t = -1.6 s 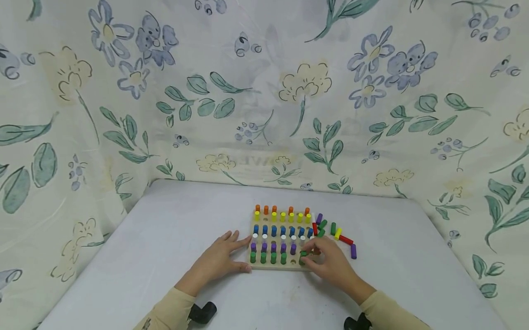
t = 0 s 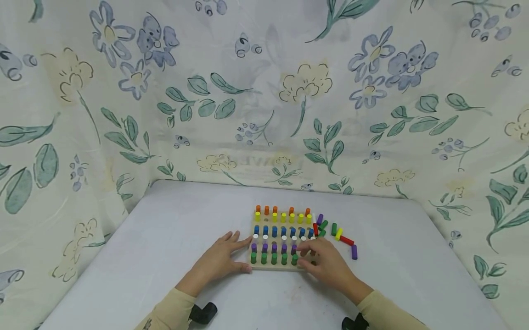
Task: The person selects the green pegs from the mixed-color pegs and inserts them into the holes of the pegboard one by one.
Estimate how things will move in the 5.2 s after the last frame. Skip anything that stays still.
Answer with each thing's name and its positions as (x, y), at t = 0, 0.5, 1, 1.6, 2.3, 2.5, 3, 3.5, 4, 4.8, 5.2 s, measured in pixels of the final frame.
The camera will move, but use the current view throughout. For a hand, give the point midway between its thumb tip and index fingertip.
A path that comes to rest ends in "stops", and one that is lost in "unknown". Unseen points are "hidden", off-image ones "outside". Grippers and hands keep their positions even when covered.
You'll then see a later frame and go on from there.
right hand: (283, 255) (288, 252) (292, 248) (296, 247) (301, 245) (302, 244) (306, 241) (308, 238) (308, 234) stops

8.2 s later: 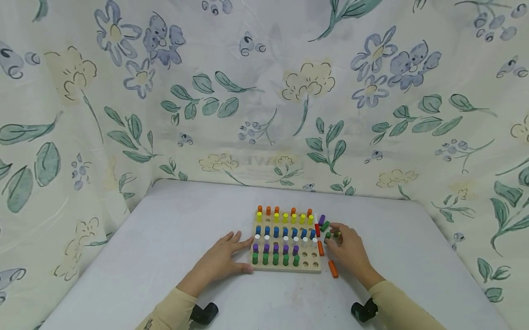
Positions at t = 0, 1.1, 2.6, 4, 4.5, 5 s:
green peg: (328, 237) (328, 239) (327, 241) (316, 250) (312, 255) (308, 259)
right hand: (314, 232) (312, 237) (308, 241) (299, 249) (294, 253) (291, 257)

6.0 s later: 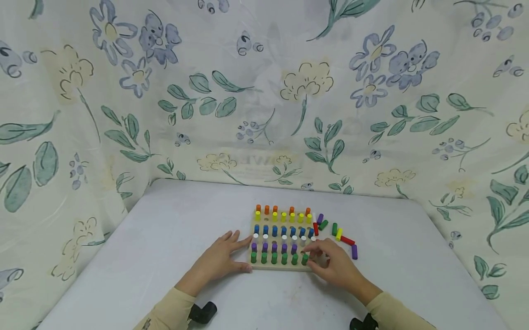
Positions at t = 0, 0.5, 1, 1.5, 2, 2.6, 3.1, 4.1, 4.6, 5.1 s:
right hand: (292, 255) (297, 251) (304, 245) (307, 239) (309, 235) (310, 231) (310, 228) (310, 224) stops

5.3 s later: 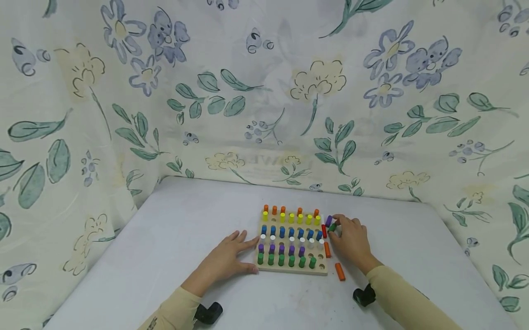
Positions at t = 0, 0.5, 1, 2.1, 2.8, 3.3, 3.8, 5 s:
green peg: (333, 226) (336, 231) (334, 235) (333, 236) (334, 239) (333, 241) (333, 242) (325, 257)
right hand: (317, 224) (317, 226) (319, 228) (317, 234) (318, 236) (317, 239) (316, 241) (310, 253)

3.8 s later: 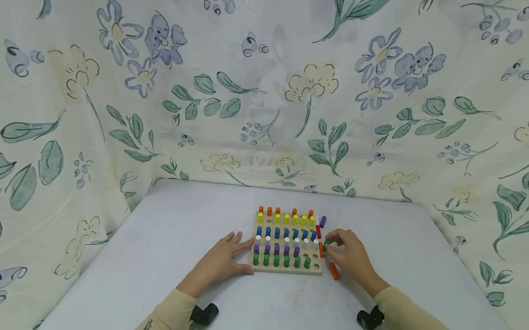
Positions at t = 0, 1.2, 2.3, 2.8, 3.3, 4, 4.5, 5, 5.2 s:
green peg: (328, 242) (320, 257) (318, 262) stops
right hand: (312, 241) (306, 253) (302, 260) (307, 254) (313, 250) (321, 243) (324, 239) (324, 234) (323, 234)

